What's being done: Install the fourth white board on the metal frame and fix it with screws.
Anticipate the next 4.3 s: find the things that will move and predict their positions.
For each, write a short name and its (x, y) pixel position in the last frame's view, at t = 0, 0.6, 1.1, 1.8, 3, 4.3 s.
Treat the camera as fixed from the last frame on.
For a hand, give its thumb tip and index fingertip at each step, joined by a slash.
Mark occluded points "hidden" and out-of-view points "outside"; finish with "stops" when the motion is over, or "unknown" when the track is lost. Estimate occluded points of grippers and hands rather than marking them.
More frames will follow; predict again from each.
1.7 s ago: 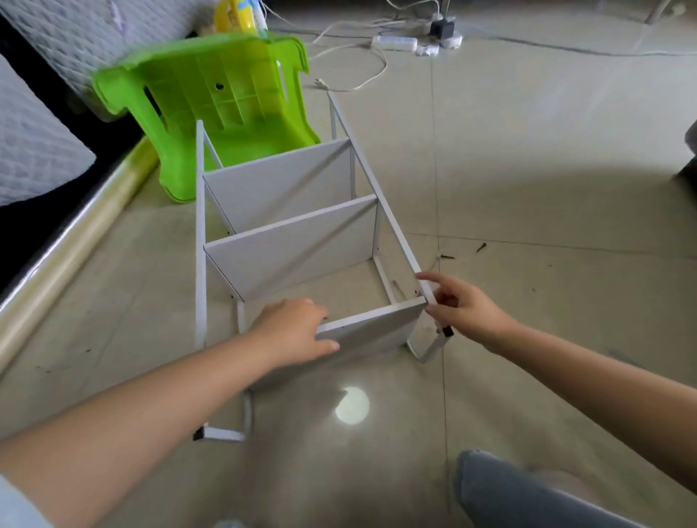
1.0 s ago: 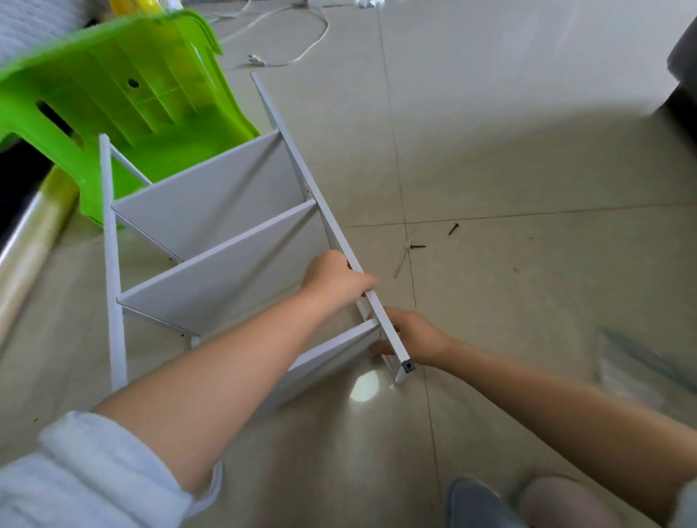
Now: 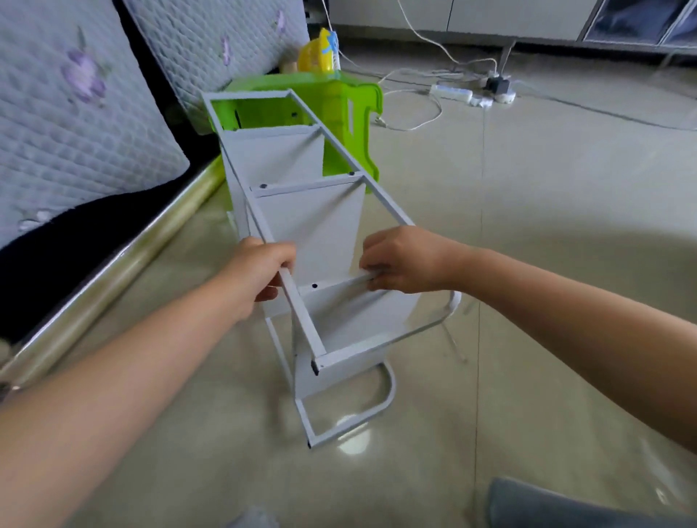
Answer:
white metal rack with shelf boards: (316, 250) (296, 249) (315, 252) (326, 236) (317, 228) (320, 219)
black screw: (488, 296) (488, 296) (488, 296) (488, 296) hidden (416, 249)
left hand: (299, 263)/(285, 263) (333, 297)/(308, 301) (337, 311)/(322, 302) (322, 301)/(298, 292) (411, 205)/(389, 185) (387, 281)/(378, 276)
right hand: (367, 277)/(379, 270) (396, 272)/(395, 266) (418, 305)/(425, 298) (386, 290)/(398, 288) (494, 296)/(489, 295) (421, 248)/(414, 251)

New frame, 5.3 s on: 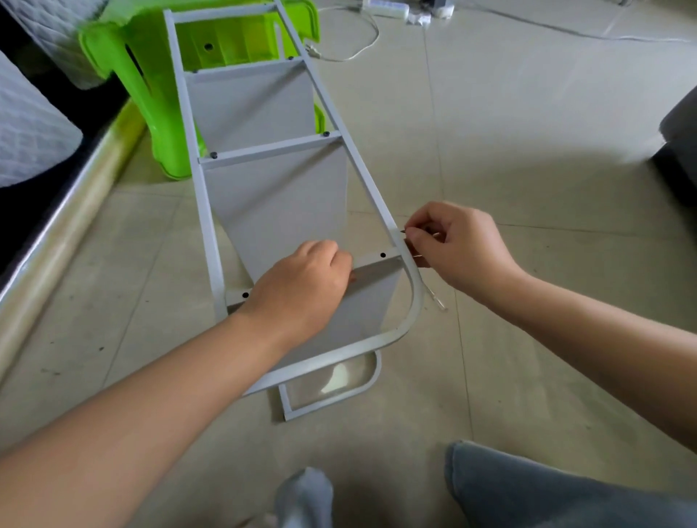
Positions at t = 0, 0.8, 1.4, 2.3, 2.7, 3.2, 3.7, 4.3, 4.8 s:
white metal rack with shelf boards: (285, 209) (282, 212) (280, 212) (277, 213) (281, 216) (274, 219) (272, 219) (273, 215) (275, 214)
black screw: (404, 231) (384, 260) (384, 252) (368, 264) hidden hidden hidden hidden hidden
left hand: (342, 273)/(325, 284) (336, 289)/(311, 301) (348, 269)/(312, 292) (349, 272)/(324, 288) (334, 285)/(316, 300) (345, 322)/(307, 282) (351, 344)/(328, 249) (289, 296)/(280, 290) (277, 300)/(278, 307)
right hand: (414, 228)/(405, 236) (385, 248)/(378, 255) (376, 261)/(364, 243) (389, 267)/(387, 278) (394, 264)/(380, 268) (403, 259)/(394, 268) (380, 253)/(393, 258) (364, 248)/(378, 246) (387, 237)/(382, 252)

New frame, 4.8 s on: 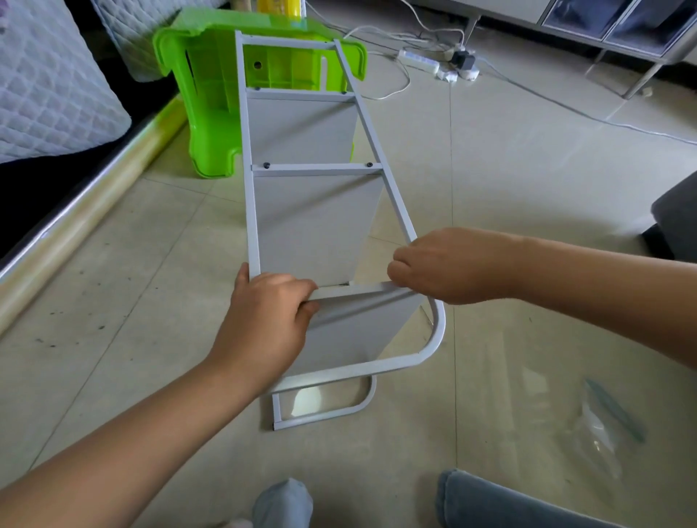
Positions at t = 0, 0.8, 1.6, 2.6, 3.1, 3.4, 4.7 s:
white metal rack with shelf boards: (319, 223) (326, 227) (324, 228) (325, 237) (324, 235) (323, 236) (326, 245)
left hand: (306, 303)/(307, 309) (318, 307)/(307, 317) (316, 310)/(299, 322) (333, 334)/(308, 326) (308, 329)/(295, 333) (311, 325)/(288, 333) (315, 332)/(291, 341)
right hand: (416, 262)/(410, 274) (425, 257)/(417, 264) (396, 277)/(407, 280) (398, 293)/(418, 298) (406, 286)/(420, 289) (406, 285)/(410, 287) (413, 294)/(405, 304)

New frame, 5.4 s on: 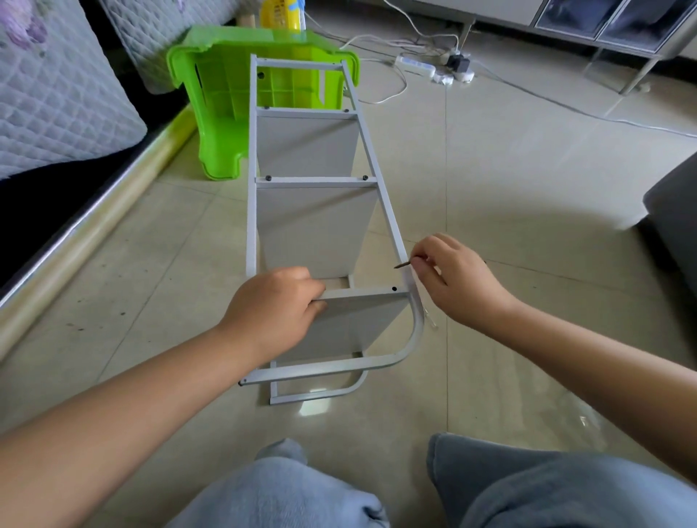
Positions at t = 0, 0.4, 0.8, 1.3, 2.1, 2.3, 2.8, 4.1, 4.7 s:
black screw: (403, 265) (407, 279) (408, 273) (400, 280) hidden hidden hidden (381, 302) (381, 302)
clear-handled screwdriver: (429, 318) (429, 318) (429, 318) (429, 318) (429, 318) (429, 318) (429, 318) (429, 318) (427, 283)
left hand: (315, 301)/(299, 307) (310, 310)/(297, 308) (317, 308)/(302, 310) (324, 300)/(307, 304) (327, 299)/(305, 309) (328, 298)/(304, 308) (316, 312)/(303, 309) (431, 208)/(405, 190) (411, 201)/(408, 185)
right hand: (413, 252)/(409, 261) (421, 271)/(411, 280) (424, 267)/(411, 275) (410, 270)/(420, 289) (414, 279)/(400, 295) (407, 277)/(389, 289) (387, 276)/(416, 299) (459, 309)/(468, 317) (435, 289)/(438, 290)

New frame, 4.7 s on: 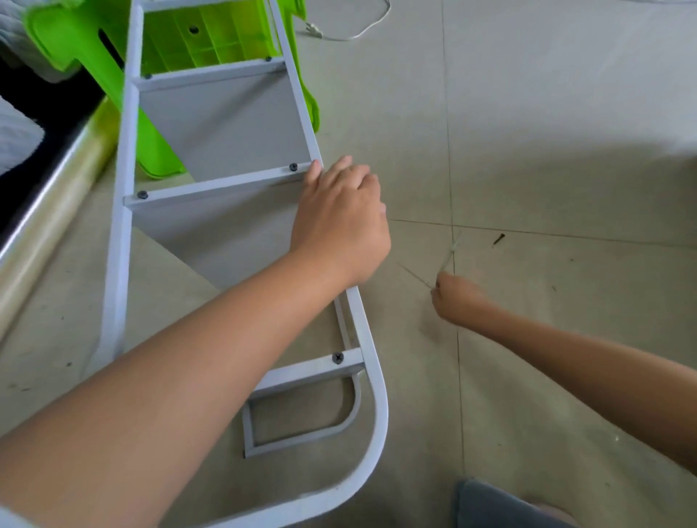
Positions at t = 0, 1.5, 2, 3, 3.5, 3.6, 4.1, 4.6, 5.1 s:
white metal rack with shelf boards: (234, 240) (222, 297) (186, 350) (179, 365) (179, 360) (180, 362) (174, 365) (175, 362) (177, 357)
black screw: (338, 357) (350, 330) (350, 323) (347, 321) (345, 323) (347, 320) (345, 335) (344, 329) (346, 322)
clear-handled screwdriver: (425, 282) (349, 389) (361, 374) (367, 358) (332, 385) (339, 369) (319, 421) (299, 402) (340, 384)
left hand: (372, 194)/(370, 166) (292, 360)/(292, 298) outside/(290, 343) outside/(296, 338) outside/(295, 336) outside/(293, 333) outside/(275, 336) outside/(276, 330) outside/(273, 327)
right hand: (437, 286)/(441, 286) (350, 321)/(357, 295) (353, 300)/(369, 293) (360, 274)/(384, 299) (295, 339)/(332, 312) (298, 325)/(334, 302) (316, 303)/(352, 343) (276, 319)/(307, 316) (331, 342)/(319, 307)

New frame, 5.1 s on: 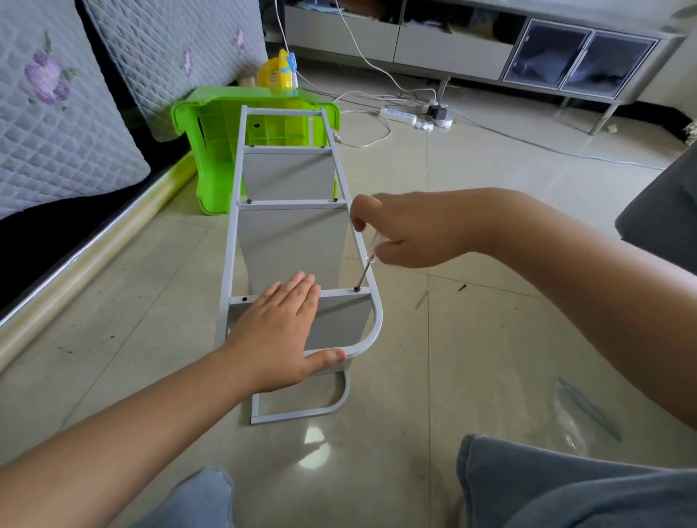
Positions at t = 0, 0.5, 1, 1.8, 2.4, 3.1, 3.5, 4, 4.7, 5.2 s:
clear-handled screwdriver: (372, 254) (362, 251) (372, 259) (371, 257) (373, 253) (364, 255) (370, 260) (363, 256) (371, 256) (423, 228)
left hand: (341, 349)/(323, 269) (342, 350)/(323, 270) (340, 349)/(323, 269) (343, 351)/(323, 270) (342, 348)/(323, 269) (344, 348)/(323, 268) (344, 350)/(324, 267) (345, 358)/(325, 274) (346, 351)/(316, 277) (376, 284)/(343, 246)
right hand: (370, 240)/(364, 231) (368, 227)/(367, 222) (359, 234)/(366, 233) (370, 234)/(378, 236) (353, 221)/(402, 226) (363, 236)/(363, 236) (364, 240)/(371, 231) (354, 216)/(370, 228) (374, 216)/(394, 231) (437, 218)/(449, 239)

